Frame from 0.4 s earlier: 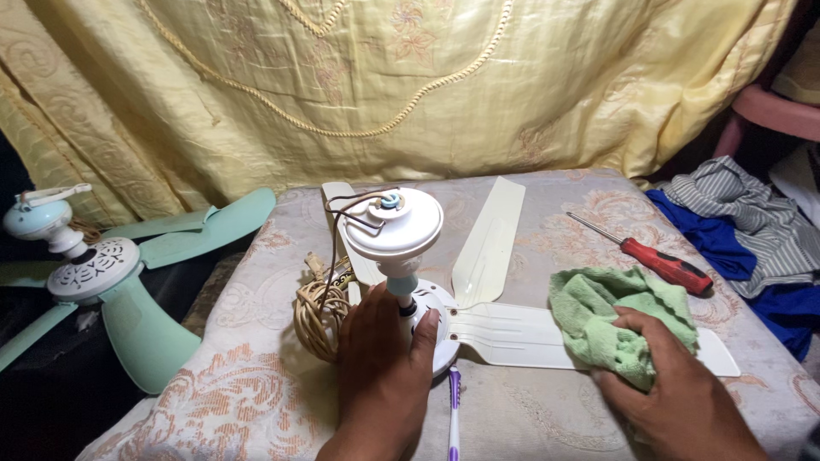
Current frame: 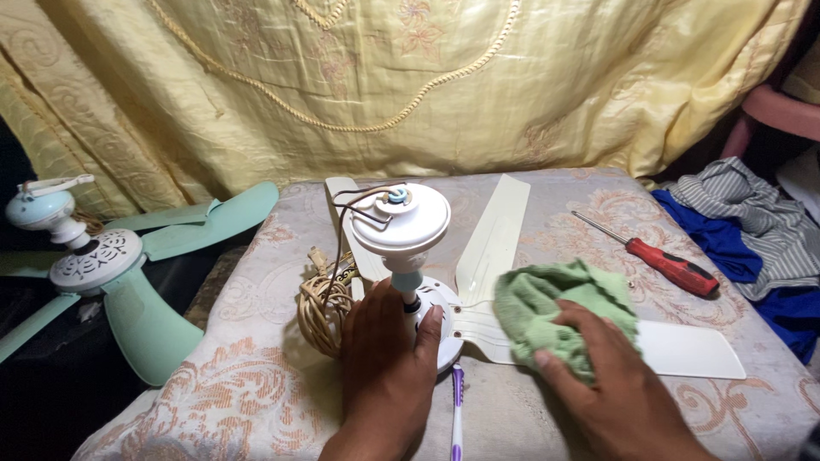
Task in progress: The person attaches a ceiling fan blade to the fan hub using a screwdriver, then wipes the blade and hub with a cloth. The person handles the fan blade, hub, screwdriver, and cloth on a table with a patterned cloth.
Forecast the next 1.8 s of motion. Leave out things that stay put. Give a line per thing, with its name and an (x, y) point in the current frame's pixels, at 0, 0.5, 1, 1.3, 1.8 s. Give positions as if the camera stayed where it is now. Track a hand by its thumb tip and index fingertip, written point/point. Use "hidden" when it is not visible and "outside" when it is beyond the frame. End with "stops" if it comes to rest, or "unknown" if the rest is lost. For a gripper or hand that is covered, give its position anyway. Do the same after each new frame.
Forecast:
green cloth: (564, 314) (519, 309) (636, 320) (605, 317) (485, 299)
right hand: (540, 356)/(558, 313) (507, 369)/(517, 321) (614, 373)/(630, 332) (581, 361)/(606, 324) (480, 343)/(485, 303)

